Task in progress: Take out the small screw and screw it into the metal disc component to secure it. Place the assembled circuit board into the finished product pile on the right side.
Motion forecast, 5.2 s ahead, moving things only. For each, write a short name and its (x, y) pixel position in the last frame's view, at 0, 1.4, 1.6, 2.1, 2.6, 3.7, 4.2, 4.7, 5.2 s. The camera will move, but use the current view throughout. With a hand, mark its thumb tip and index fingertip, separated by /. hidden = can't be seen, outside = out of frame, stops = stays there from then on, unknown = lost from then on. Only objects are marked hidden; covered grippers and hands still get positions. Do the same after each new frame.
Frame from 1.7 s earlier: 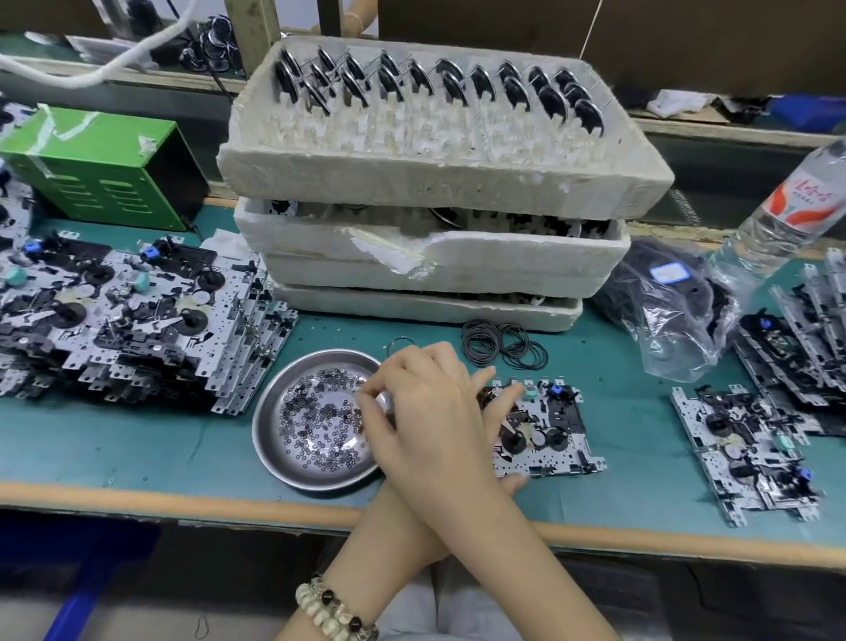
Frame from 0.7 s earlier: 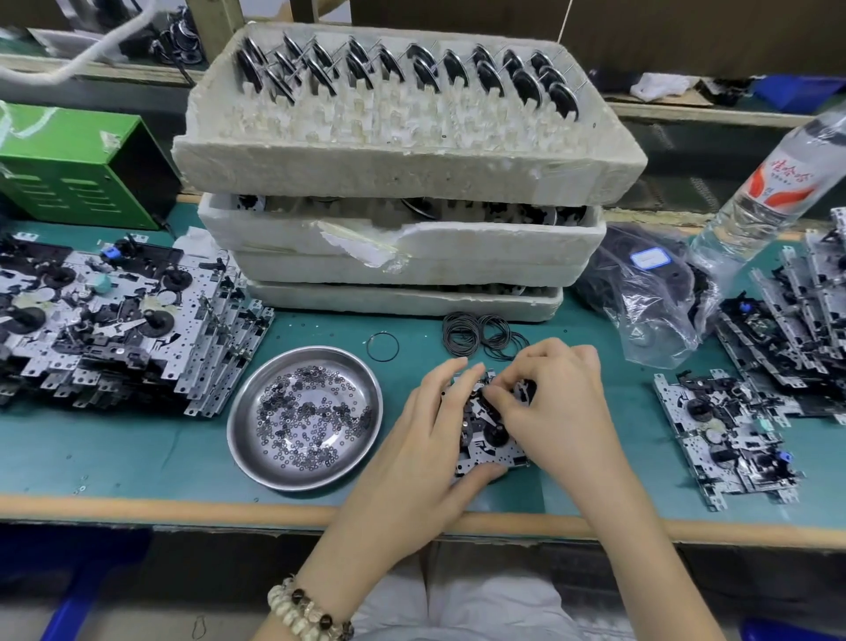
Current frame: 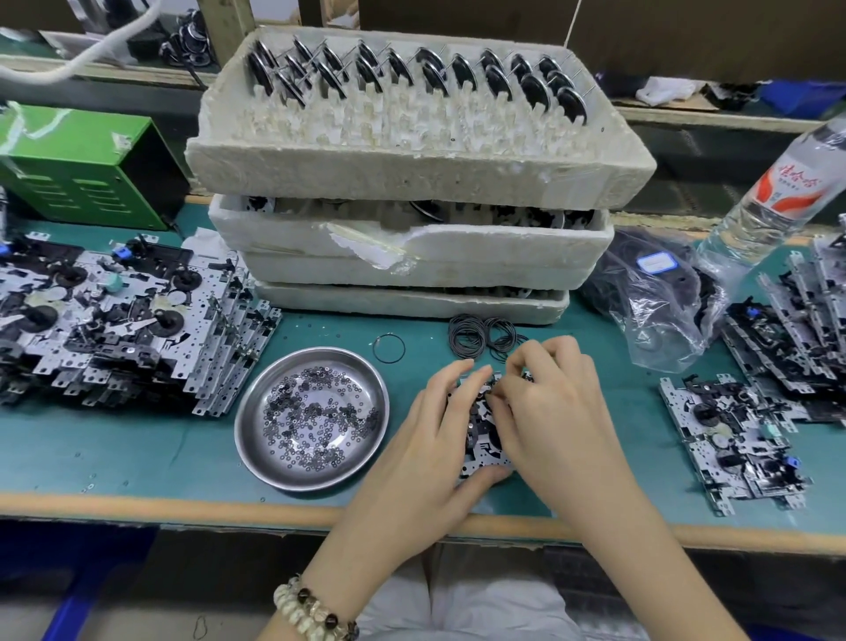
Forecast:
metal cassette mechanism board: (485, 430) (555, 413) (700, 392) (743, 416) (748, 432) stops
metal cassette mechanism board: (147, 309) (147, 309) (147, 309) (147, 309) (147, 309) (184, 296) (171, 290) (144, 273) (495, 425)
thin black rubber belt: hidden hidden hidden hidden hidden (524, 350) (537, 377) (557, 382) (620, 392)
left hand: (513, 460)/(492, 366) (473, 474)/(498, 369) (480, 472)/(503, 372) (485, 467)/(499, 375) (483, 461)/(498, 379) (216, 275)/(172, 292) (149, 229)/(120, 261) (72, 190)/(91, 234) (450, 367)/(448, 414)
right hand: (506, 403)/(513, 410) (535, 459)/(562, 364) (654, 417)/(730, 353) (686, 414)/(800, 386) (523, 365)/(523, 354) (536, 355)/(532, 350) (552, 401)/(545, 388) (559, 394)/(553, 399) (635, 394)/(626, 393)

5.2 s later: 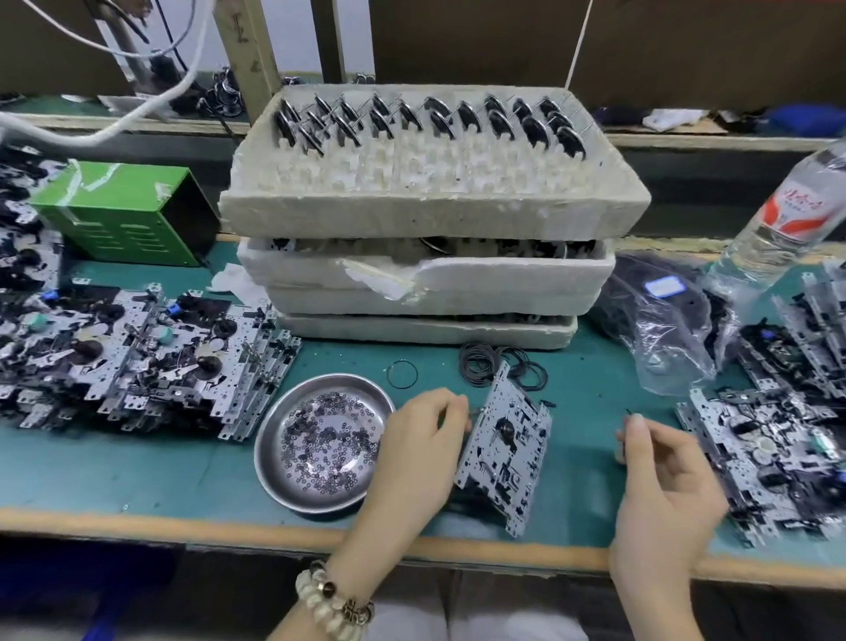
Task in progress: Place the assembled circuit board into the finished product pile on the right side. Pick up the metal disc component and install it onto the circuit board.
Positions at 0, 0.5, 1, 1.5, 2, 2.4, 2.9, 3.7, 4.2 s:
metal cassette mechanism board: (504, 449) (482, 470) stops
metal flywheel disc: (534, 131) (534, 131) (541, 133) (537, 133) (535, 305) (507, 424) (494, 445) (508, 467) (502, 456)
thin black rubber belt: (628, 416) (595, 409) (598, 417) (597, 418) (599, 411) (548, 421) (499, 437) (509, 466) (504, 454)
left hand: (459, 393)/(458, 438) (529, 260)/(522, 284) (525, 105)/(527, 114) (529, 109)/(527, 122) (525, 295)/(519, 324) (490, 424)/(476, 467) (478, 433)/(455, 478) (468, 447)/(477, 449) (479, 437)/(466, 440)
right hand: (643, 419)/(633, 417) (620, 424)/(617, 417) (624, 429)/(621, 422) (620, 425)/(618, 422) (624, 419)/(622, 417) (565, 422)/(579, 440) (529, 412)/(540, 443) (516, 476)/(559, 469) (512, 459)/(554, 457)

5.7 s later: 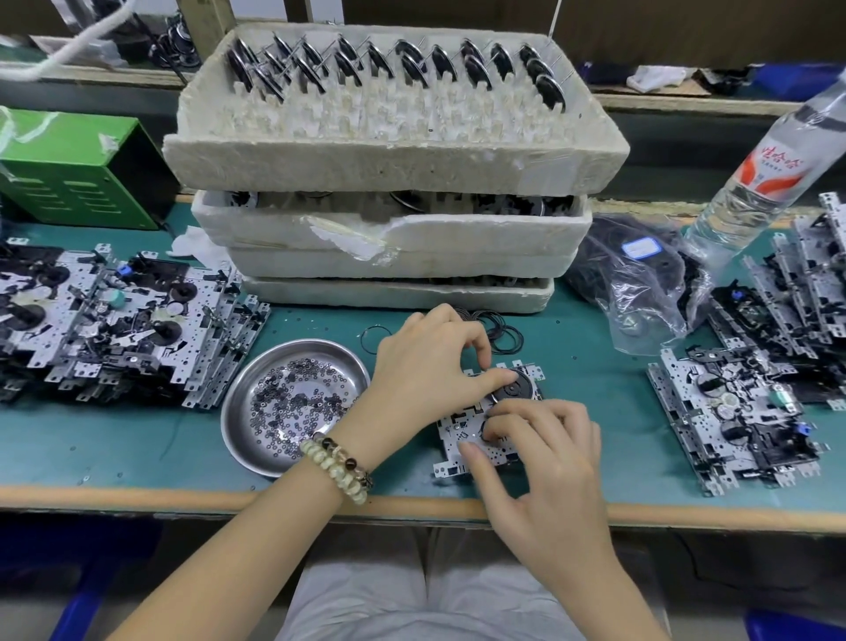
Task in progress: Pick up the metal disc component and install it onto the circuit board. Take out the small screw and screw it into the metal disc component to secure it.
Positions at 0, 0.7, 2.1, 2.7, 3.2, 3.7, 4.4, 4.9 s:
metal cassette mechanism board: (486, 420) (503, 426) (457, 419) (434, 422) (434, 422) (434, 422) (448, 423) (441, 423)
left hand: (518, 368)/(484, 364) (505, 374)/(471, 391) (252, 401)/(262, 371) unknown
right hand: (467, 438)/(487, 442) (578, 427)/(579, 448) (406, 449)/(395, 467) (335, 406)/(343, 440) (350, 400)/(352, 392) (375, 386)/(372, 394) (463, 395)/(461, 393) (462, 396)/(464, 396)

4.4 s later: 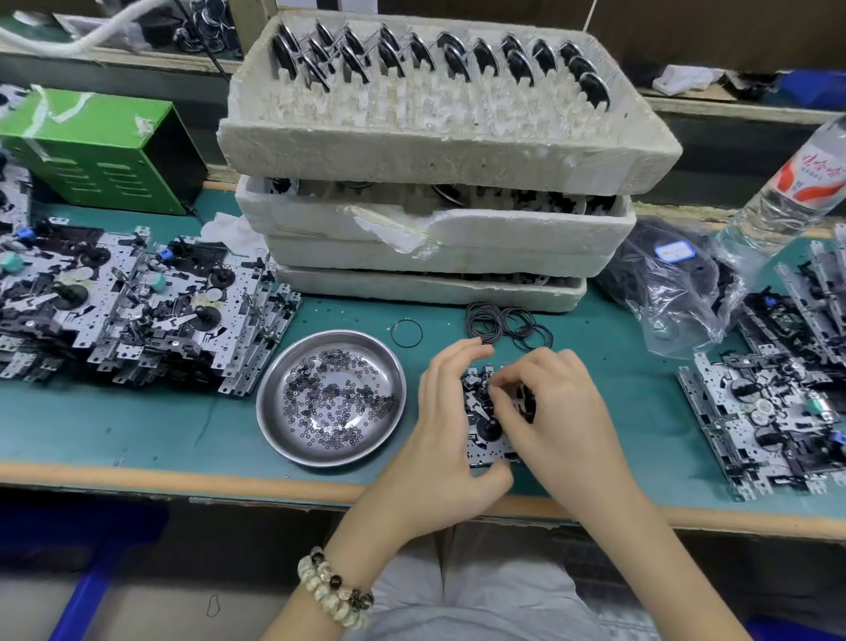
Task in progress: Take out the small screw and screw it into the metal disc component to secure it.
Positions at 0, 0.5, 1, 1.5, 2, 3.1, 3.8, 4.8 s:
metal cassette mechanism board: (492, 418) (484, 417) (474, 419) (470, 421) (477, 423) (477, 423) (489, 419) (499, 411)
left hand: (497, 456)/(499, 352) (503, 451)/(496, 345) (498, 452)/(484, 342) (489, 455)/(476, 347) (486, 461)/(483, 348) (487, 460)/(485, 348) (476, 464)/(477, 344) (489, 460)/(484, 349)
right hand: (497, 391)/(495, 389) (496, 392)/(498, 392) (505, 394)/(506, 403) (504, 381)/(485, 408) (500, 400)/(513, 410) (495, 400)/(503, 405) (484, 382)/(490, 394) (484, 369)/(509, 387)

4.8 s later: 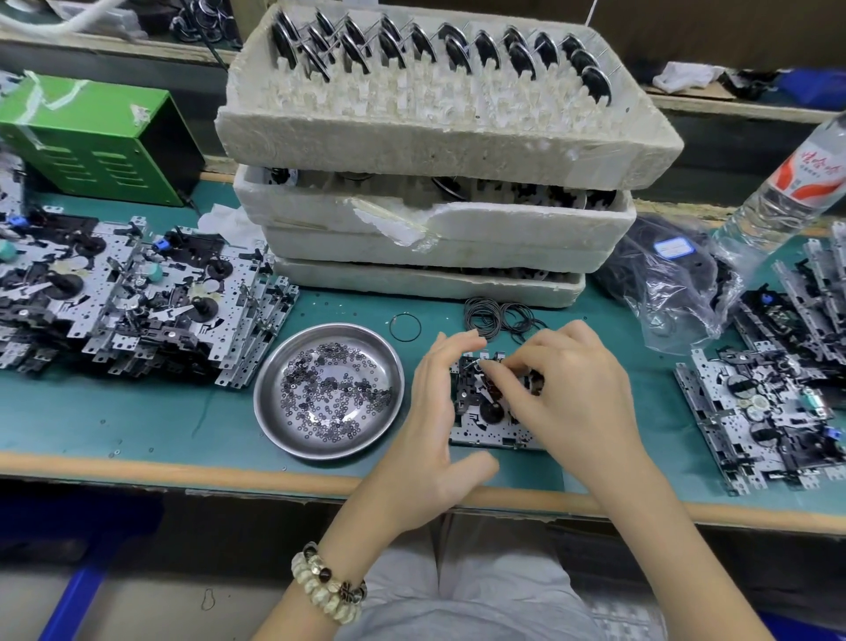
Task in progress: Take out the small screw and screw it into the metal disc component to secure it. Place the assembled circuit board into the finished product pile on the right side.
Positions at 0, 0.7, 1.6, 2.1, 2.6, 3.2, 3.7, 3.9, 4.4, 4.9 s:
metal cassette mechanism board: (500, 403) (512, 395) (754, 396) (760, 411) stops
metal cassette mechanism board: (184, 296) (184, 296) (184, 296) (184, 296) (184, 296) (184, 296) (214, 290) (196, 265) (420, 372) (508, 404)
thin black rubber belt: hidden hidden hidden hidden (525, 335) (524, 372) (534, 376) (550, 374) (581, 367) (590, 374)
left hand: (487, 454)/(482, 343) (488, 456)/(485, 346) (493, 465)/(502, 350) (490, 460)/(496, 348) (492, 461)/(503, 353) (367, 359)/(378, 323) (233, 254)/(199, 281) (177, 204)/(155, 240) (418, 299)/(421, 338) (460, 357)/(455, 345)
right hand: (483, 364)/(507, 382) (502, 448)/(514, 338) (695, 415)/(830, 356) (648, 337)/(648, 335) (552, 347)/(545, 353) (540, 390)/(536, 391) (545, 396)/(541, 395) (562, 392)/(558, 394) (593, 387)/(591, 386) (596, 390)/(600, 386)

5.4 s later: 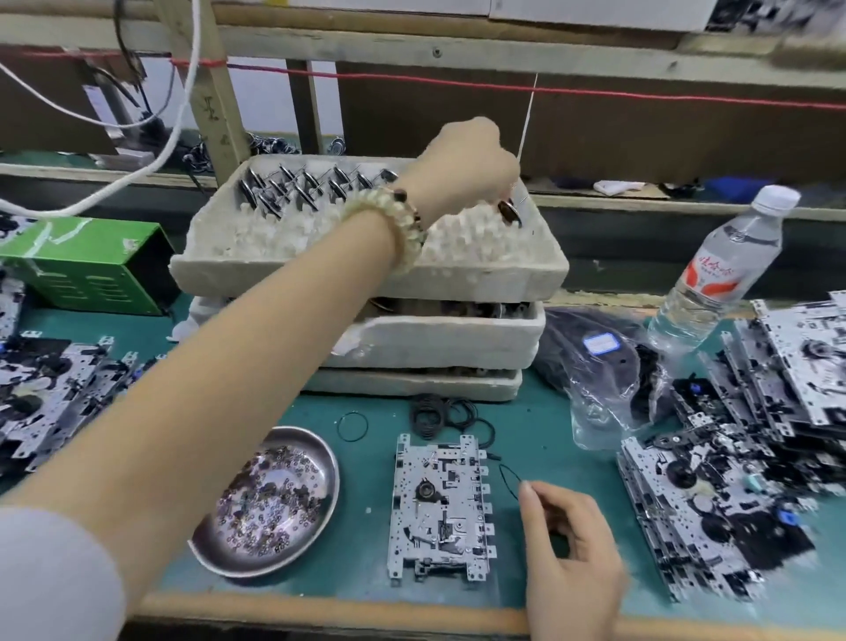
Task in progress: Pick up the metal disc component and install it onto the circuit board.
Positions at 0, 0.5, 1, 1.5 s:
metal flywheel disc: (509, 213) (499, 206) (494, 419) (414, 489)
thin black rubber belt: (512, 481) (509, 480) (569, 462) (416, 489)
left hand: (496, 172)/(497, 185) (495, 172)/(498, 189) (485, 408)/(476, 459) (373, 499)/(374, 546)
right hand: (523, 490)/(521, 490) (519, 490)/(518, 489) (591, 470)/(581, 472) (426, 496)/(441, 510)

